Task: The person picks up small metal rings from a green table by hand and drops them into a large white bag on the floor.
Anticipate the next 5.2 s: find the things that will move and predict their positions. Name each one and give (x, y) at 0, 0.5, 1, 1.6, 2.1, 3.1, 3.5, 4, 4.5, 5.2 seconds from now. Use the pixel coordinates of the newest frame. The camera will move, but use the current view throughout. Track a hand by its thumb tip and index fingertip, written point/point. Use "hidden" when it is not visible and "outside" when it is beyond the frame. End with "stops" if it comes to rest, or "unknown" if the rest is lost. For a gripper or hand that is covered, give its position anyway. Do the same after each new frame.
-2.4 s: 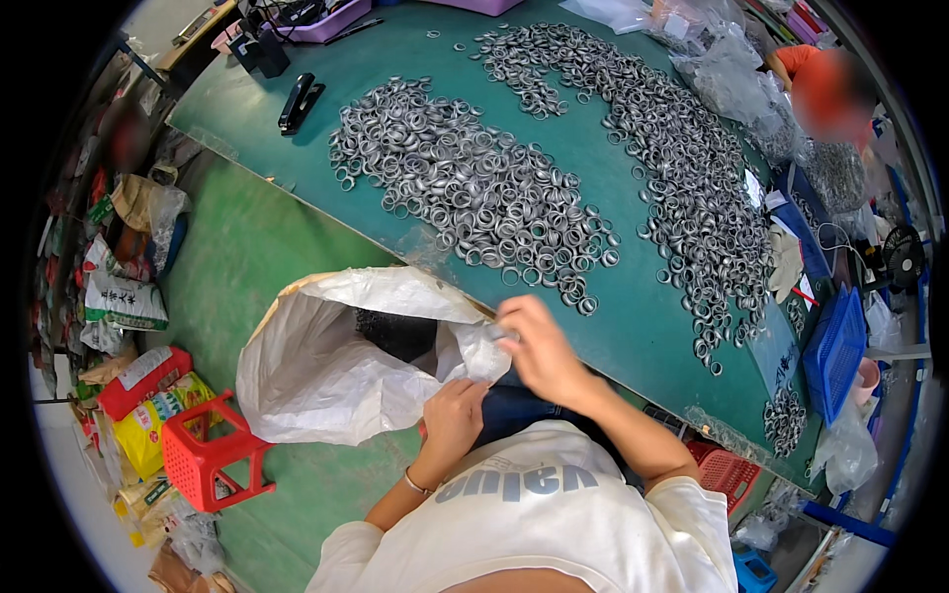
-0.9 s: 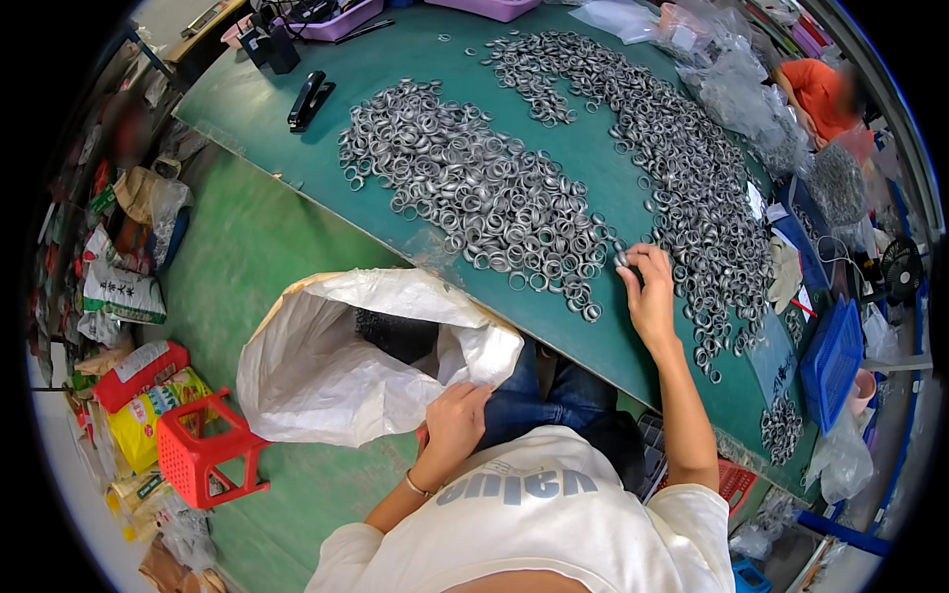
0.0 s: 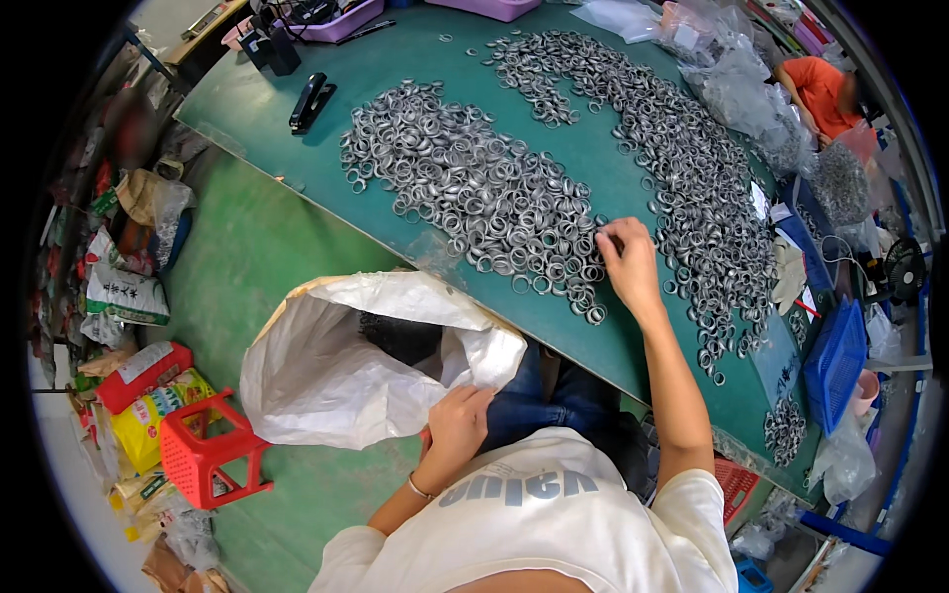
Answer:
small metal rings: (605, 234) (601, 229) (444, 353) hidden hidden hidden hidden hidden hidden hidden
small metal rings: hidden hidden hidden hidden hidden (624, 225) (609, 241) (480, 363) hidden hidden
small metal rings: hidden hidden hidden hidden hidden hidden hidden (625, 252) (613, 244) (593, 249)
right hand: (604, 234)/(607, 230) (602, 231)/(599, 227) (461, 349)/(451, 345) (601, 244)/(599, 235) (499, 321)/(500, 318) (627, 235)/(629, 229) (604, 254)/(606, 252) (483, 366)/(476, 349) (612, 256)/(620, 248) (590, 265)/(593, 258)

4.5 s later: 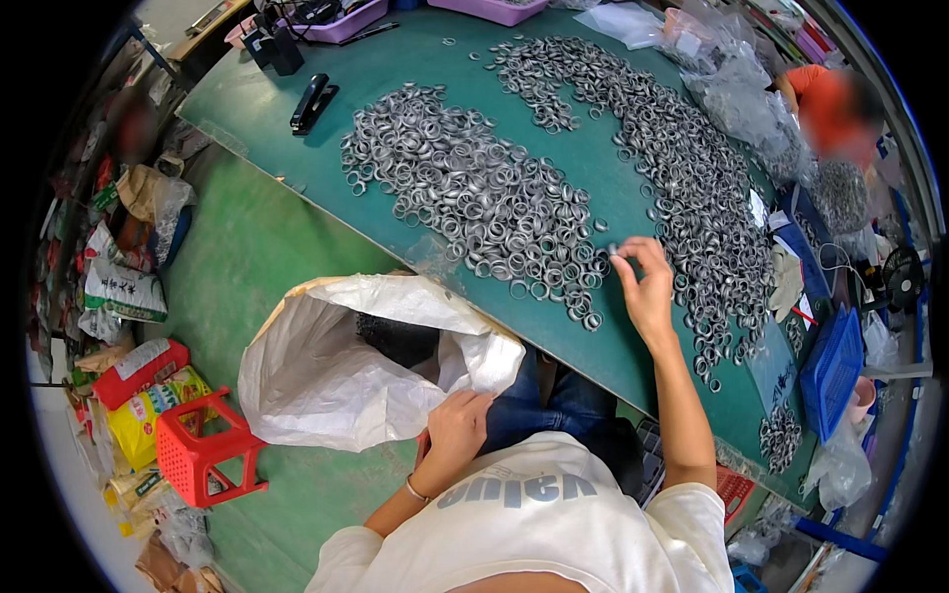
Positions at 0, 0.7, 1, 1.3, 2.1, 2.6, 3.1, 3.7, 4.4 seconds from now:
small metal rings: (614, 251) (593, 256) (439, 352) hidden hidden hidden hidden hidden hidden
small metal rings: hidden hidden hidden hidden hidden hidden (599, 267) (587, 245) hidden
right hand: (612, 262)/(620, 255) (590, 272)/(594, 264) (450, 371)/(445, 358) (534, 322)/(531, 306) (604, 280)/(610, 275) (466, 363)/(464, 348) (605, 270)/(605, 264) (587, 247)/(586, 238) (538, 264)/(539, 256)

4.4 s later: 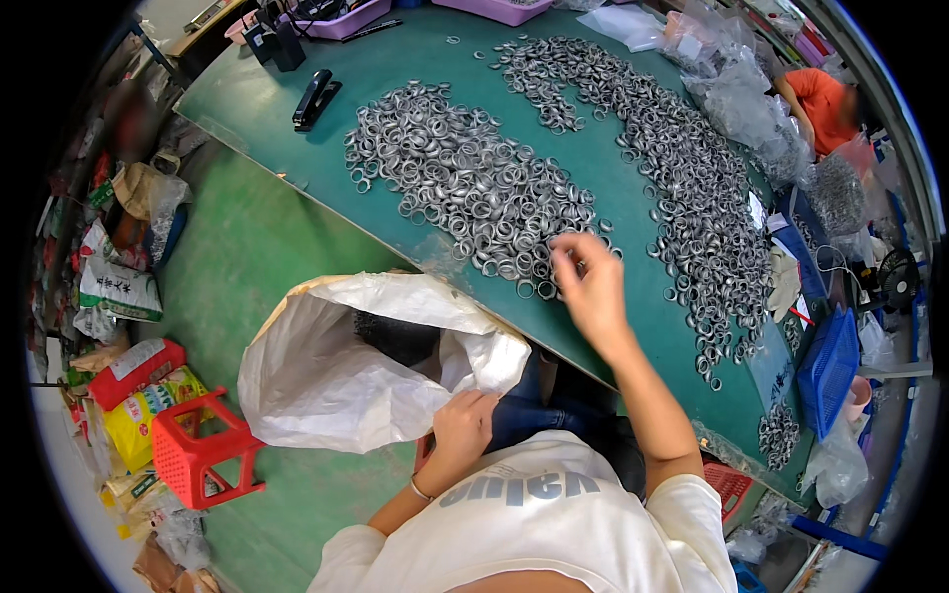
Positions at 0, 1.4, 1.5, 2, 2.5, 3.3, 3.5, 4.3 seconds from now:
small metal rings: hidden (574, 229) (581, 227) (582, 234) (411, 353) hidden hidden hidden
right hand: (547, 263)/(548, 255) (579, 235)/(577, 226) (586, 229)/(585, 221) (583, 245)/(579, 234) (444, 361)/(441, 345) (595, 225)/(599, 214) (595, 219)/(599, 214) (588, 230)/(594, 224)

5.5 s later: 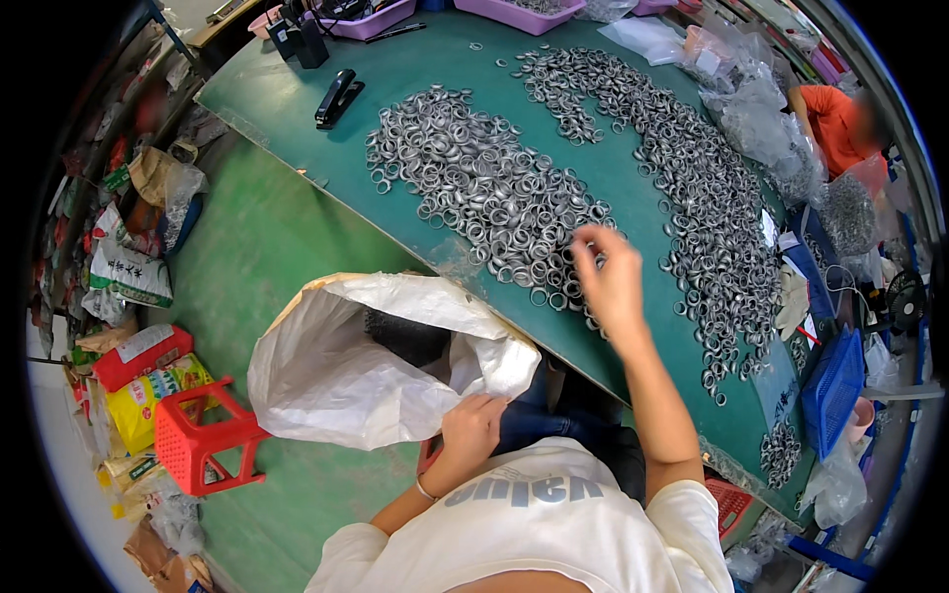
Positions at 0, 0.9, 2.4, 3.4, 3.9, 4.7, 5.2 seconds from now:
small metal rings: hidden hidden hidden (598, 280) (450, 353) hidden hidden
right hand: (574, 250)/(576, 238) (554, 302)/(544, 284) (469, 341)/(462, 328) (600, 289)/(604, 282) (472, 355)/(471, 344) (539, 322)/(533, 316) (534, 320)/(531, 313)

